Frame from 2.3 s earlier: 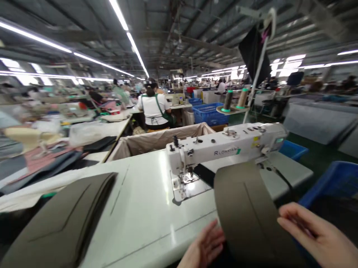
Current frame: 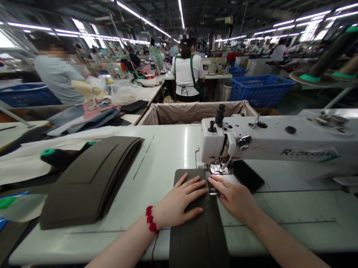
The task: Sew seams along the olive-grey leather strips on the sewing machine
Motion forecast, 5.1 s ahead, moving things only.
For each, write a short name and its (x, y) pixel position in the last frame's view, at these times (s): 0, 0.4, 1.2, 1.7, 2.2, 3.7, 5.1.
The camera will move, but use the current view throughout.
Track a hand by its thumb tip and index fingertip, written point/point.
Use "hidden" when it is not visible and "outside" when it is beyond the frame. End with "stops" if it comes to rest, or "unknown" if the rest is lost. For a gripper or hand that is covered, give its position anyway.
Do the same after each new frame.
olive-grey leather strip: (197, 226) (198, 219) (195, 197) (193, 176) (189, 162) (188, 149) (146, 220)
left hand: (200, 209)/(210, 192) (205, 241)/(215, 207) (203, 220)/(215, 209) (202, 209)/(210, 198) (200, 200)/(207, 191) (200, 195)/(202, 175) (151, 222)/(165, 207)
right hand: (223, 193)/(210, 179) (223, 193)/(210, 179) (223, 193)/(210, 180) (223, 193)/(210, 180) (224, 193)/(210, 180) (223, 193)/(210, 181) outside/(256, 252)

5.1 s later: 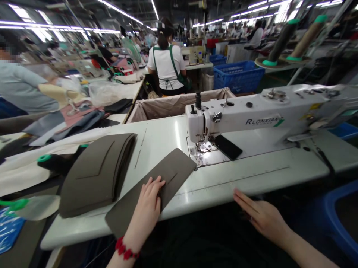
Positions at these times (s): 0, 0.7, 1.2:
olive-grey leather strip: (152, 194) (179, 191) (182, 193)
left hand: (156, 194)/(165, 183) (220, 203)/(221, 188) (221, 203)/(224, 204)
right hand: (255, 211)/(236, 196) (240, 209)/(239, 208) (237, 211)/(236, 212)

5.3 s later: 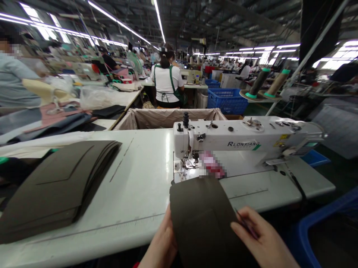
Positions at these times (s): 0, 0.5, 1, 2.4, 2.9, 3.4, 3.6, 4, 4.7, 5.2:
olive-grey leather strip: (204, 223) (168, 221) (169, 216) (172, 211) (172, 211) (171, 206) (171, 208) (171, 207) (171, 207) (170, 195)
small metal thread snips: (246, 226) (186, 196) (184, 181) (187, 181) stops
left hand: (181, 218)/(182, 193) (169, 218)/(174, 196) (170, 213)/(174, 192) (174, 200)/(179, 180) (179, 200)/(182, 177) (178, 198)/(182, 174) unknown
right hand: (237, 230)/(241, 232) (189, 199)/(189, 199) (188, 181)/(181, 171) (191, 183)/(185, 172) stops

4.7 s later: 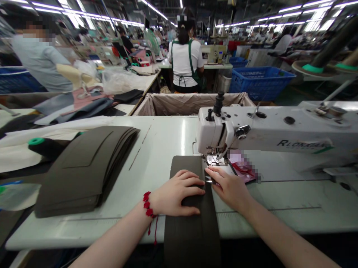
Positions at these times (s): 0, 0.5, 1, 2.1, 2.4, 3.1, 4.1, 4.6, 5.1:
olive-grey leather strip: (191, 208) (190, 194) (189, 178) (185, 147) (185, 141) (185, 140) (184, 142) (173, 176) (162, 228)
small metal thread snips: (210, 180) (210, 181) (210, 181) (211, 182) (211, 182) (211, 181) (211, 181) (211, 181) (256, 215)
left hand: (200, 215)/(208, 196) (195, 191)/(205, 189) (197, 195)/(205, 187) (195, 181)/(201, 171) (196, 179)/(199, 163) (196, 179)/(198, 161) (195, 179)/(195, 159) (179, 170)/(177, 157) (161, 225)/(169, 214)
right hand: (215, 183)/(206, 170) (215, 182)/(206, 170) (215, 182)/(206, 170) (216, 183)/(207, 170) (217, 183)/(206, 171) (216, 183)/(207, 171) (216, 183)/(206, 172) (216, 184)/(207, 174) (252, 218)/(240, 217)

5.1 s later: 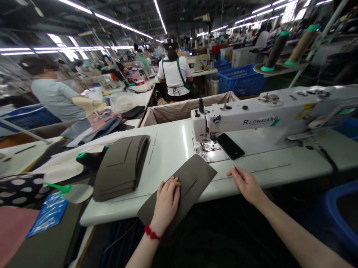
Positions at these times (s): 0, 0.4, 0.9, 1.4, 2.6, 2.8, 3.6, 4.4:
olive-grey leather strip: (179, 194) (190, 184) (190, 185) (187, 182) (183, 183) stops
small metal thread snips: (237, 171) (239, 203) (239, 194) (223, 172) (215, 166) (217, 164) (214, 169) (214, 169)
left hand: (178, 191)/(182, 185) (199, 183)/(203, 173) (216, 193)/(219, 183) (206, 176)/(210, 174) (205, 177)/(209, 171) stops
right hand: (234, 172)/(229, 176) (239, 209)/(241, 213) (239, 200)/(239, 201) (226, 178)/(225, 170) (217, 171)/(215, 164) (220, 168)/(217, 163) (217, 174)/(215, 166) (216, 174)/(215, 166)

